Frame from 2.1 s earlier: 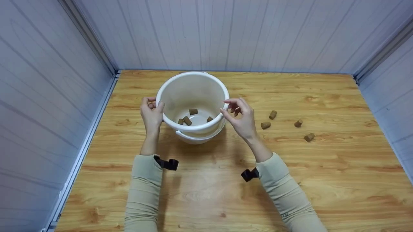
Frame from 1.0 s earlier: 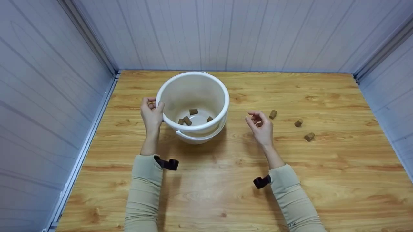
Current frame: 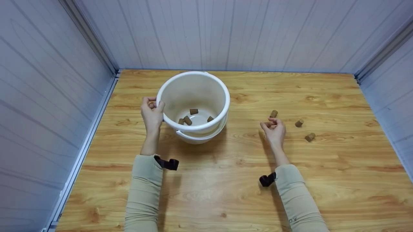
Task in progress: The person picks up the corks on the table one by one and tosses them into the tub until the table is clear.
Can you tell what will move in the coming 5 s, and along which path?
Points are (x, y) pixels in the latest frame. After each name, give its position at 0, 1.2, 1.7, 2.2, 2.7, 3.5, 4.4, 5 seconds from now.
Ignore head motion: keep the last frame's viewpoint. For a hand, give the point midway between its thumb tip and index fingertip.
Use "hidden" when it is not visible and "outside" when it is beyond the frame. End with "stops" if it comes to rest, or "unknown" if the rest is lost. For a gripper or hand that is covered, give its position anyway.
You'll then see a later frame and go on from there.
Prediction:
brown cork: (267, 125) (266, 125) (266, 125) (267, 125) (264, 124) (255, 116) (244, 105) (226, 106)
right hand: (263, 120) (264, 123) (264, 124) (264, 124) (262, 123) (253, 116) (241, 105) (224, 104)

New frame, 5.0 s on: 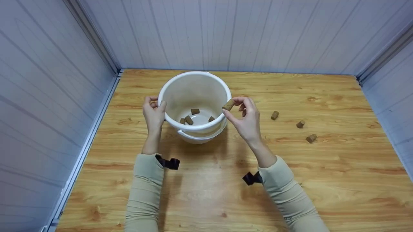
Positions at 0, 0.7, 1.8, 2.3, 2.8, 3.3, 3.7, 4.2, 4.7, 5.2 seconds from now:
brown cork: (228, 105) (212, 103) hidden hidden hidden hidden hidden hidden hidden hidden
right hand: (226, 104) (210, 103) (206, 98) (210, 100) (225, 102) (238, 104) (251, 105) (268, 106) (281, 111) (295, 118)

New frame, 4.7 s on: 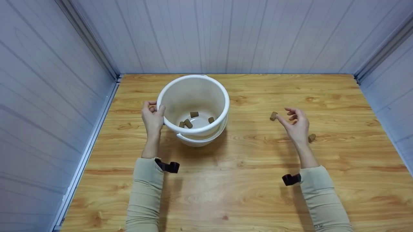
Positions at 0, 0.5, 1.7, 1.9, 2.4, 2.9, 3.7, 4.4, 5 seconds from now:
brown cork: (312, 138) (312, 138) (312, 138) (312, 138) (311, 138) (310, 138) (309, 136) (302, 130) (291, 124)
right hand: (279, 112) (293, 118) (311, 131) (311, 132) (309, 135) (309, 137) (307, 134) (301, 129) (290, 124)

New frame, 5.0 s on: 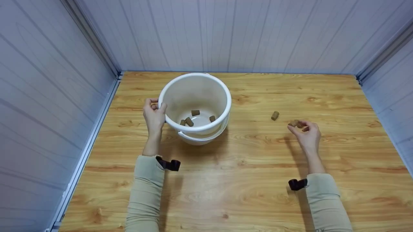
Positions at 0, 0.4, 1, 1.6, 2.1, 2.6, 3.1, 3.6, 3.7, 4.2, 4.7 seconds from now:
brown cork: (294, 123) (288, 119) (273, 110) (260, 104) (245, 99) (233, 96) (219, 97) (207, 98) (205, 97) (199, 96) (198, 114)
right hand: (292, 123) (286, 119) (271, 110) (258, 104) (243, 99) (231, 96) (216, 97) (204, 98) (202, 97) (196, 97) (196, 97)

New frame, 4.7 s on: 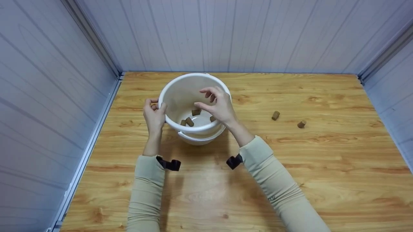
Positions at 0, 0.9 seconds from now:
right hand: (196, 97) (212, 92)

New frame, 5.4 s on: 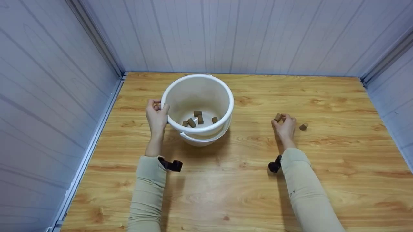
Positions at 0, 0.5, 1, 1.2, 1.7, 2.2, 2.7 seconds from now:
brown cork: (278, 117) (278, 118) (278, 117) (277, 117) (270, 110) (264, 105) (257, 100)
right hand: (275, 116) (276, 117) (276, 116) (275, 115) (268, 109) (261, 104) (255, 99)

